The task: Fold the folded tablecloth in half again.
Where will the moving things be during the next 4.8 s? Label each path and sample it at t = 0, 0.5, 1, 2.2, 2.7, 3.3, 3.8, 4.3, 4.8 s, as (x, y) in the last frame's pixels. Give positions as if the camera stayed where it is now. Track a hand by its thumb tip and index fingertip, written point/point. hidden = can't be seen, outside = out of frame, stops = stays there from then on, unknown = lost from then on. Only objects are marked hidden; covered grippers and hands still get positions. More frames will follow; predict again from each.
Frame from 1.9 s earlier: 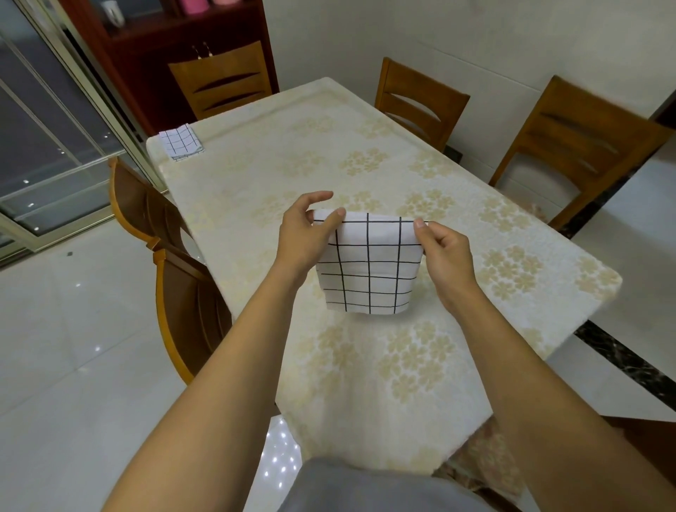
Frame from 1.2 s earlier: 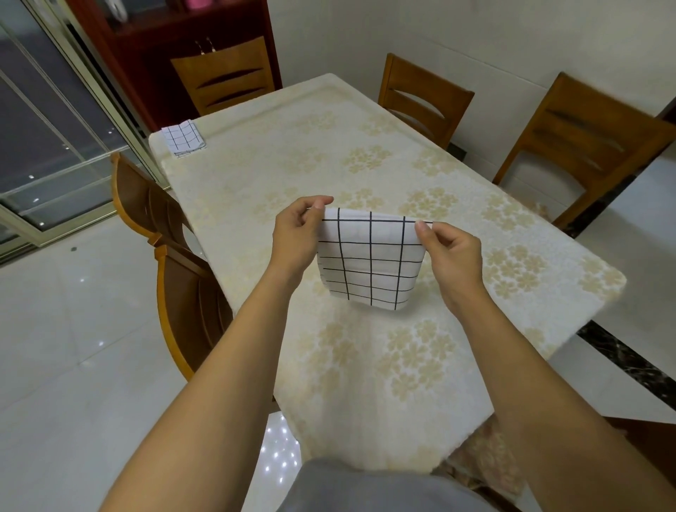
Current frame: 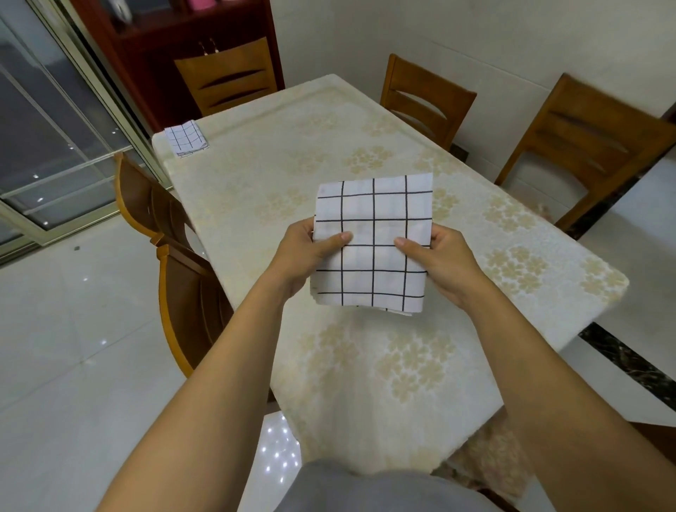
white grid-patterned folded tablecloth: (373, 245) (369, 250) (376, 241) (387, 258) (356, 257) (221, 289) (143, 280) (112, 192) (86, 137)
left hand: (349, 237)/(344, 226) (331, 229)/(337, 217) (322, 224)/(338, 223) (372, 218)/(370, 224) (312, 226)/(309, 233) (180, 274)/(193, 276) (104, 241)/(107, 247) (69, 154)/(81, 165) (56, 118)/(69, 122)
right hand: (398, 239)/(398, 229) (419, 233)/(415, 224) (439, 234)/(423, 231) (389, 232)/(389, 238) (390, 231)/(395, 251) (268, 267)/(275, 286) (176, 242)/(179, 249) (152, 162)/(150, 168) (112, 124)/(115, 133)

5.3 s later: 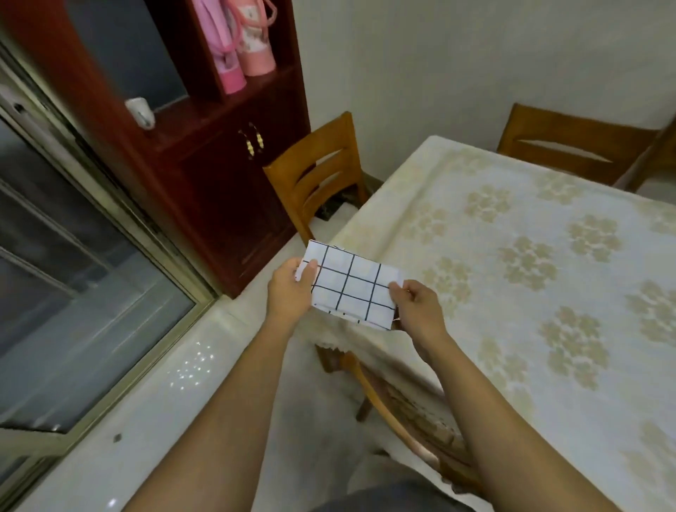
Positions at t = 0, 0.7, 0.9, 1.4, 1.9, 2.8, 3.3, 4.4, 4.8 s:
white grid-patterned folded tablecloth: (350, 284) (349, 264) (347, 269) (343, 261) (348, 267) (349, 269) (350, 271) (347, 276) (347, 276)
left hand: (312, 261)/(317, 273) (332, 249)/(326, 251) (332, 255)/(323, 255) (341, 261)/(352, 246) (345, 265)/(358, 250) (338, 251)/(340, 238) (351, 260)/(364, 249) (346, 274)/(360, 252) (348, 264)/(357, 250)
right hand: (395, 285)/(401, 304) (376, 275)/(375, 276) (373, 281)/(376, 283) (352, 254)/(366, 247) (348, 266)/(368, 257) (377, 270)/(393, 273) (364, 264)/(370, 258) (350, 273)/(365, 260) (355, 273)/(373, 263)

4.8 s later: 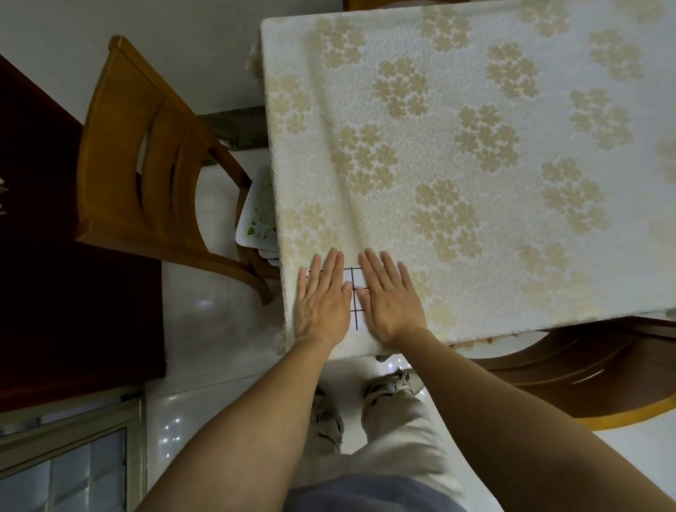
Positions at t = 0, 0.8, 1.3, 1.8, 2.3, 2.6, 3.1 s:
white grid-patterned folded tablecloth: (354, 296) (356, 298) (352, 301) (353, 299) (370, 290) stops
left hand: (345, 282)/(334, 253) (294, 294)/(281, 283) (329, 342)/(325, 337) (353, 316)/(342, 318) (310, 285)/(303, 283) (318, 278)/(304, 278) (333, 286)/(303, 283)
right hand: (363, 286)/(368, 255) (401, 259)/(397, 246) (349, 261)/(346, 271) (359, 268)/(350, 266) (416, 266)/(412, 254) (403, 276)/(402, 261) (407, 271)/(405, 259)

